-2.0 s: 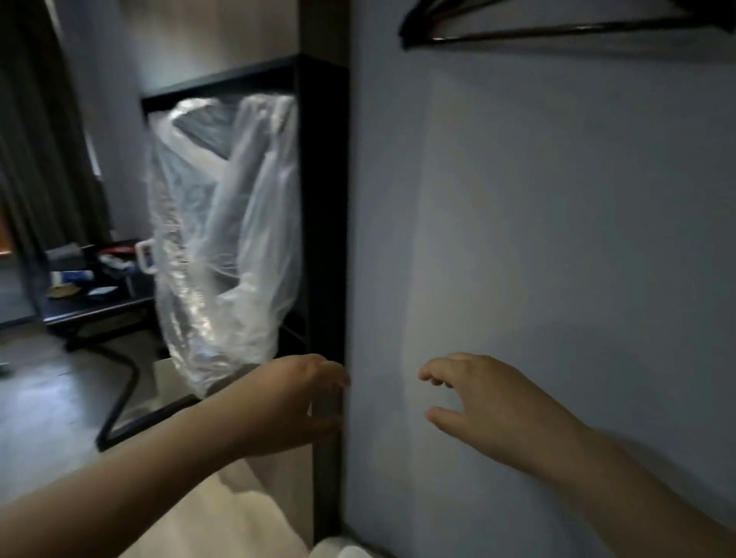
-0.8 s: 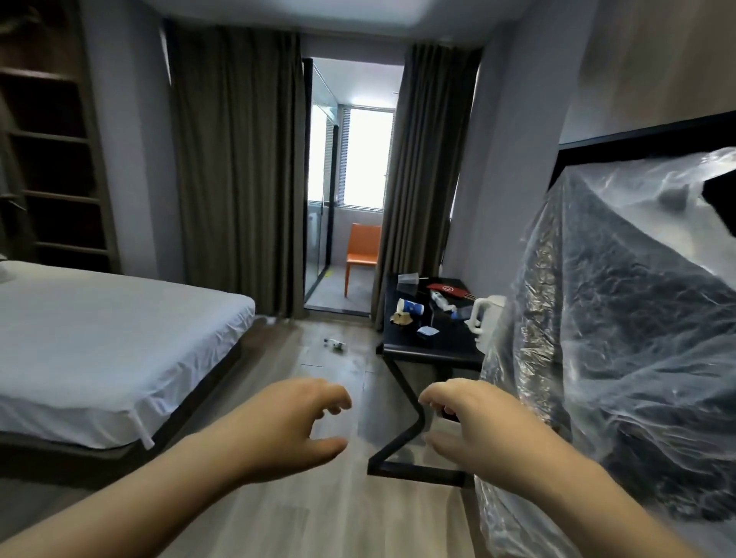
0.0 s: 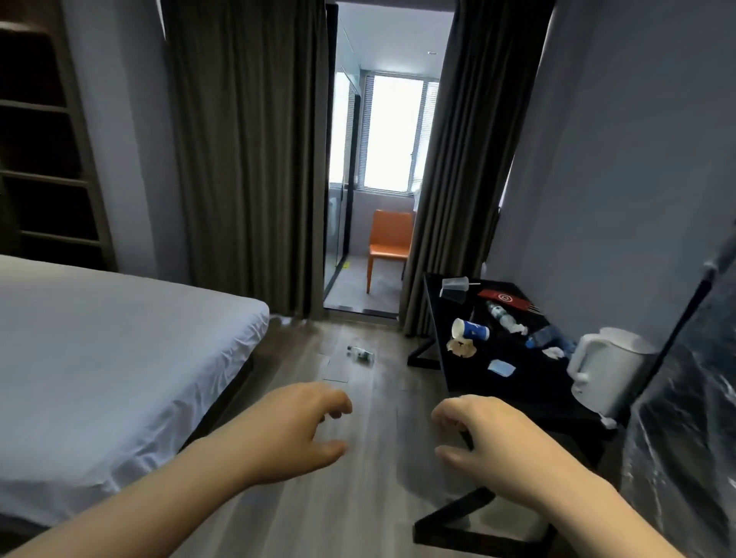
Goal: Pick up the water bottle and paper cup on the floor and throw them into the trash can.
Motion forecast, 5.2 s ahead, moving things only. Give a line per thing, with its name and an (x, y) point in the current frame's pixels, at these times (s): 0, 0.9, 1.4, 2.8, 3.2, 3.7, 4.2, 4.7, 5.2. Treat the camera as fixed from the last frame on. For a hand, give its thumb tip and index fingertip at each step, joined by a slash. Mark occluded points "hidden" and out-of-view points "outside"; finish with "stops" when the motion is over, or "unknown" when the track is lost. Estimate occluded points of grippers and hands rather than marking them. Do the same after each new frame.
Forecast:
large green-label water bottle: (360, 354) (360, 354) (360, 354) (360, 354) (360, 354) (360, 354) (360, 354) (360, 354) (368, 328)
left hand: (354, 440)/(361, 406) (334, 282)/(337, 275) (346, 261)/(348, 256) (368, 249)/(370, 249) (374, 269)/(374, 269) (366, 318)/(367, 317) (364, 346)/(364, 343) (363, 354)/(362, 351) (370, 327)/(367, 326)
right hand: (432, 441)/(421, 406) (370, 286)/(370, 281) (371, 264)/(373, 261) (386, 254)/(388, 255) (393, 273)/(395, 274) (385, 317)/(387, 318) (382, 340)/(384, 340) (383, 342)/(386, 341) (384, 326)/(386, 327)

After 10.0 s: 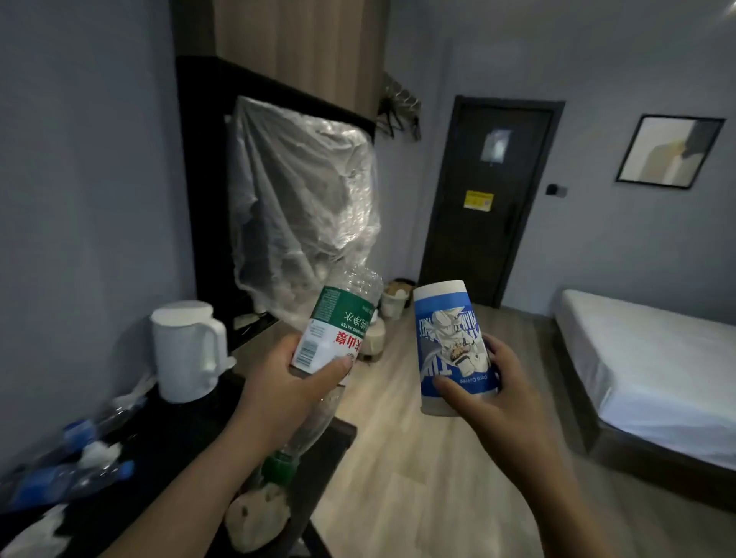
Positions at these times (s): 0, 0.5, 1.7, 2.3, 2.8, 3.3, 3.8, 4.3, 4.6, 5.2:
large green-label water bottle: (322, 366) (520, 285) (507, 232) (485, 224) (470, 220) (464, 215) (441, 214) (426, 214) (421, 216) (406, 228)
blue and white paper cup: (453, 347) (663, 274) (564, 220) (533, 216) (508, 213) (498, 208) (470, 208) (450, 210) (441, 211) (421, 227)
left hand: (343, 360)/(329, 351) (559, 277)/(539, 269) (525, 225)/(514, 225) (496, 218)/(491, 219) (477, 215)/(474, 214) (471, 211)/(468, 210) (446, 209)/(444, 209) (430, 211)/(427, 211) (425, 212)/(421, 213) (408, 225)/(405, 227)
right hand: (436, 382)/(471, 332) (639, 303)/(683, 269) (558, 231)/(575, 221) (528, 225)/(540, 216) (504, 219)/(514, 213) (494, 214)/(502, 209) (468, 213)/(474, 209) (449, 214)/(453, 211) (441, 215)/(443, 212) (421, 229)/(421, 228)

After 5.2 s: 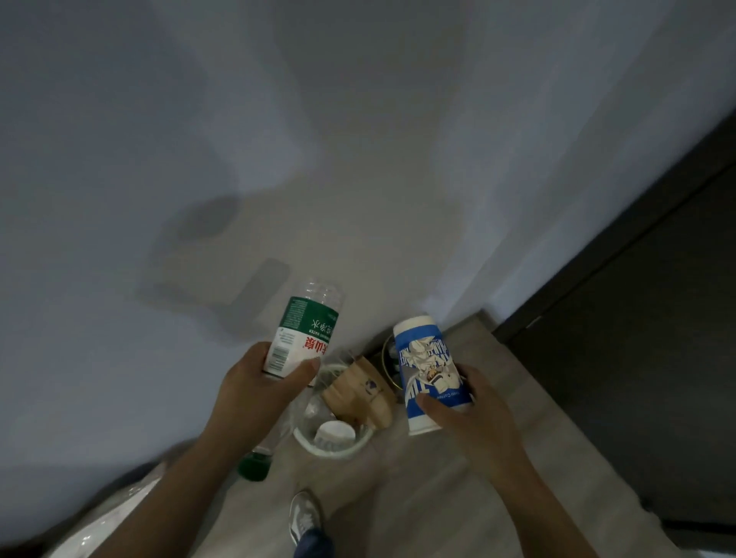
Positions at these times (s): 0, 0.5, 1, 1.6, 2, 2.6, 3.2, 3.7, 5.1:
large green-label water bottle: (290, 370) (290, 376) (299, 428) (286, 445) (286, 436) (323, 407) (399, 377) (428, 367) hidden
blue and white paper cup: (430, 374) (376, 374) (358, 400) (336, 407) (325, 415) (326, 407) (327, 399) (327, 399) hidden
left hand: (312, 360)/(293, 356) (308, 371)/(290, 370) (310, 424)/(295, 431) (297, 438)/(282, 443) (299, 429)/(283, 435) (335, 407)/(318, 404) (411, 379)/(396, 370) (419, 376)/(416, 373) (458, 197)/(451, 177)
right hand: (418, 398)/(443, 369) (371, 386)/(394, 367) (355, 403)/(366, 377) (333, 420)/(343, 393) (321, 425)/(333, 393) (378, 404)/(381, 393) (446, 402)/(449, 395) (467, 411)/(470, 405) (528, 184)/(520, 161)

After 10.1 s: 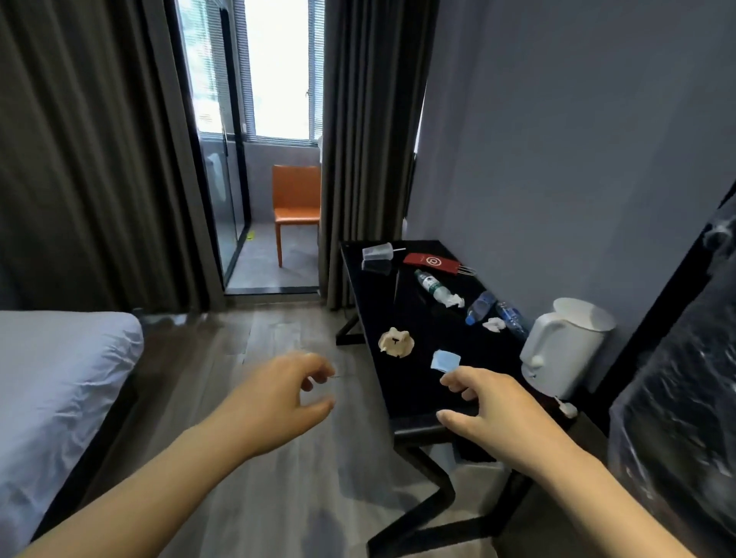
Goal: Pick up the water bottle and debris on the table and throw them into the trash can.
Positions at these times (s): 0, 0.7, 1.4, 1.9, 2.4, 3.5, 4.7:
light blue packet: (445, 361) (445, 361) (445, 361) (445, 359) (448, 365) (439, 378) hidden
small green-label water bottle: (434, 286) (434, 286) (434, 286) (434, 286) (434, 286) (434, 286) (408, 295)
left hand: (339, 396)/(341, 373) (340, 292)/(344, 286) (406, 279)/(412, 277) (399, 271)/(407, 270) (395, 279)/(403, 279) (421, 278)/(430, 273) (413, 291)/(408, 288)
right hand: (434, 412)/(433, 378) (404, 332)/(414, 321) (443, 323)/(454, 320) (429, 310)/(443, 311) (421, 316)/(437, 321) (435, 312)/(448, 315) (442, 297)/(455, 290)

